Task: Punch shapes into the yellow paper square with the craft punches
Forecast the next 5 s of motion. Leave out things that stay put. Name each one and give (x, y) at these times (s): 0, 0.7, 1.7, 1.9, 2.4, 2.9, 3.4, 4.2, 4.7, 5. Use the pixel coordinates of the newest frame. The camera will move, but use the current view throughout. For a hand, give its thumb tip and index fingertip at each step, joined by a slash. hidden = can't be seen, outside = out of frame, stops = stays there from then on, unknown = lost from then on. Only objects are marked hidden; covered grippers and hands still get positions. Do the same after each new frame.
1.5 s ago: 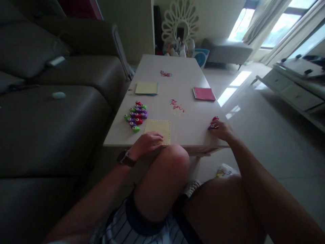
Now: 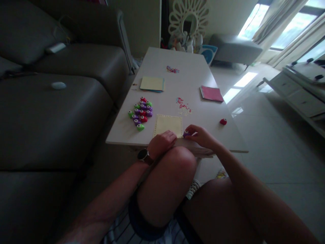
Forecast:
purple craft punch: (186, 135) (185, 137) (184, 136) (183, 136) (183, 135) (186, 135) (196, 128) (197, 131) (197, 133) (188, 132)
left hand: (175, 140)/(174, 141) (178, 143)/(178, 140) (177, 142)/(177, 139) (177, 142)/(177, 139) (177, 141)/(184, 134) (177, 142)/(182, 133) (176, 141)/(179, 137) (175, 141)/(179, 137) (175, 141)/(178, 138) (175, 137)/(177, 132)
right hand: (185, 137)/(186, 134) (185, 134)/(185, 136) (184, 134)/(183, 136) (183, 134)/(181, 135) (181, 134)/(182, 135) (186, 133)/(186, 134) (193, 131)/(192, 130) (194, 133)/(188, 124) (199, 136)/(194, 130) (188, 134)/(187, 127)

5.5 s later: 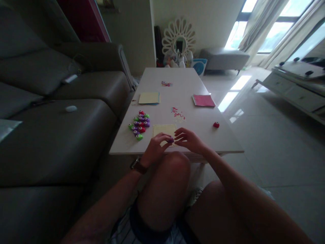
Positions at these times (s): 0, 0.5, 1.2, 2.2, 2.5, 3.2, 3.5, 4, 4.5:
purple craft punch: (171, 140) (144, 137) stops
red craft punch: (216, 125) (215, 126) (213, 127) (187, 138) (182, 139) (180, 142) stops
left hand: (172, 143)/(173, 141) (146, 138)/(148, 136) (168, 153)/(169, 148) (171, 146)/(172, 145) (171, 147)/(172, 147) (172, 148)/(173, 147) (172, 148)/(173, 146) (172, 148)/(174, 145) (172, 148)/(179, 141)
right hand: (176, 143)/(176, 135) (205, 125)/(204, 124) (214, 130)/(215, 123) (186, 140)/(185, 137) (182, 141)/(181, 138) (181, 141)/(180, 140) (180, 141)/(180, 142) (178, 141)/(178, 142) (178, 142)/(178, 140)

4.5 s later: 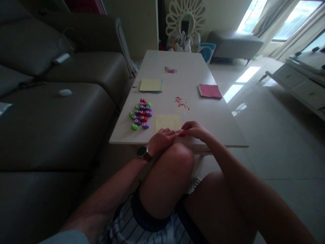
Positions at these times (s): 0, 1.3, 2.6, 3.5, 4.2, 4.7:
red craft punch: (182, 134) (195, 125) hidden (193, 128) (175, 130) (143, 129)
left hand: (174, 140)/(182, 133) (173, 140)/(177, 137) (174, 138)/(175, 135) (174, 138)/(177, 133) (178, 134)/(175, 130) (145, 131)/(144, 126)
right hand: (182, 133)/(182, 131) (191, 128)/(191, 127) (187, 128)/(183, 123) (193, 129)/(190, 124) (179, 133)/(180, 129) (182, 141)/(176, 133)

